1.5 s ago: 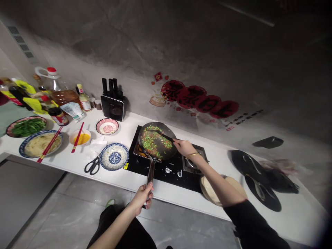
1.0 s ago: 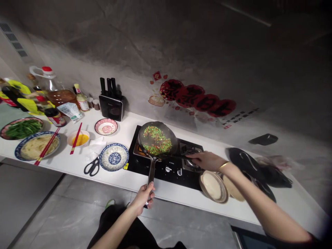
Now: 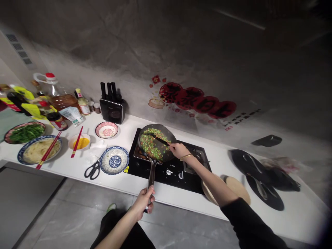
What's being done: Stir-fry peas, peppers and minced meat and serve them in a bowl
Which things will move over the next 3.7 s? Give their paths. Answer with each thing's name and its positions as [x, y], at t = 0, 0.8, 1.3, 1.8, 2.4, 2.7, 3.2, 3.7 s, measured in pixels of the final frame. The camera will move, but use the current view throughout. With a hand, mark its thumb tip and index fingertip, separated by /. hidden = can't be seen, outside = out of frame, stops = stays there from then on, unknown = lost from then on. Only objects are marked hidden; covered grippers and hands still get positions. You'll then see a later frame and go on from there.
black spatula: [162, 141] [170, 139] [173, 138] [178, 159] [185, 153] [161, 145] [170, 146] [183, 152]
right hand: [172, 147]/[169, 144] [180, 144]/[178, 145] [181, 141]/[179, 145] [190, 157]/[185, 155] [196, 152]/[191, 152] [173, 150]/[170, 147] [179, 152]/[177, 149] [196, 151]/[192, 150]

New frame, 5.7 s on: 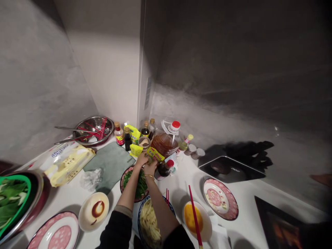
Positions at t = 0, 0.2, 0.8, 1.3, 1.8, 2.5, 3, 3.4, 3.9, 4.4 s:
yellow-green seasoning packet: [154, 154] [154, 155] [164, 197] hidden outside outside outside outside outside outside
left hand: [150, 149]/[150, 148] [149, 152]/[149, 151] [159, 202]/[155, 196] unknown
right hand: [148, 162]/[153, 158] [149, 160]/[153, 156] [200, 234]/[198, 223] unknown

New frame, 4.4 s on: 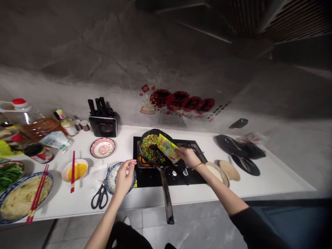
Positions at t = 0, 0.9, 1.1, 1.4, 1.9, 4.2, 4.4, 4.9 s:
yellow-green seasoning packet: [169, 148] [162, 137] [161, 141] [166, 144] [173, 150] hidden hidden hidden
left hand: [133, 163]/[136, 162] [128, 162]/[131, 161] [129, 162]/[132, 162] [130, 163]/[133, 162] [133, 164]/[136, 163] [13, 173]/[19, 166] [102, 191]/[108, 192] [169, 190]/[171, 196]
right hand: [176, 150]/[179, 156] [168, 138]/[171, 143] [168, 141]/[171, 146] [173, 145]/[177, 151] [180, 152]/[184, 158] [51, 171]/[53, 167] [156, 171]/[163, 165] [187, 171]/[183, 165]

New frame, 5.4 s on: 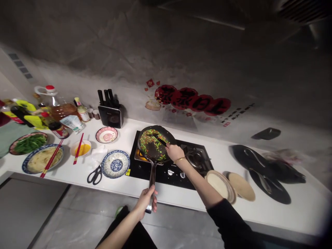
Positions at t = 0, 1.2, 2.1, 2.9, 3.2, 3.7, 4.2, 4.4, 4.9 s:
black spatula: [161, 141] [173, 144] [173, 140] [163, 144] [179, 159] [161, 136] [183, 156] [172, 145] [182, 157]
right hand: [168, 148]/[167, 147] [184, 150]/[181, 147] [182, 144]/[183, 145] [172, 148]/[171, 148] [189, 159]/[188, 160] [166, 141]/[167, 142] [196, 157]/[191, 156] [183, 150]/[181, 149] [195, 158]/[191, 157]

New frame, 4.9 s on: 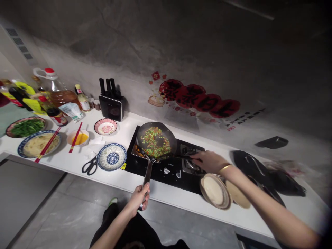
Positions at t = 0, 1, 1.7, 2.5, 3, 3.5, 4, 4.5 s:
black spatula: [180, 156] [179, 159] [179, 151] [173, 145] [184, 145] [159, 138] [177, 153] [183, 145]
right hand: [194, 159]/[190, 157] [191, 160]/[187, 158] [193, 151]/[190, 150] [185, 151]/[183, 149] [196, 149]/[192, 150] [167, 144]/[165, 142] [192, 157]/[187, 154] [194, 147]/[192, 150]

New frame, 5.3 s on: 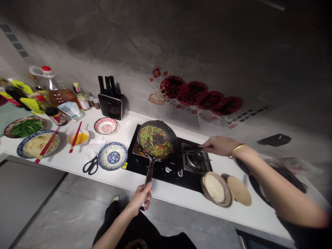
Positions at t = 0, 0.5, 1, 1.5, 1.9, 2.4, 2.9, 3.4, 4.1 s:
black spatula: [170, 142] [162, 142] [175, 144] [185, 147] [165, 133] [178, 150] [168, 144] [160, 139] [175, 138]

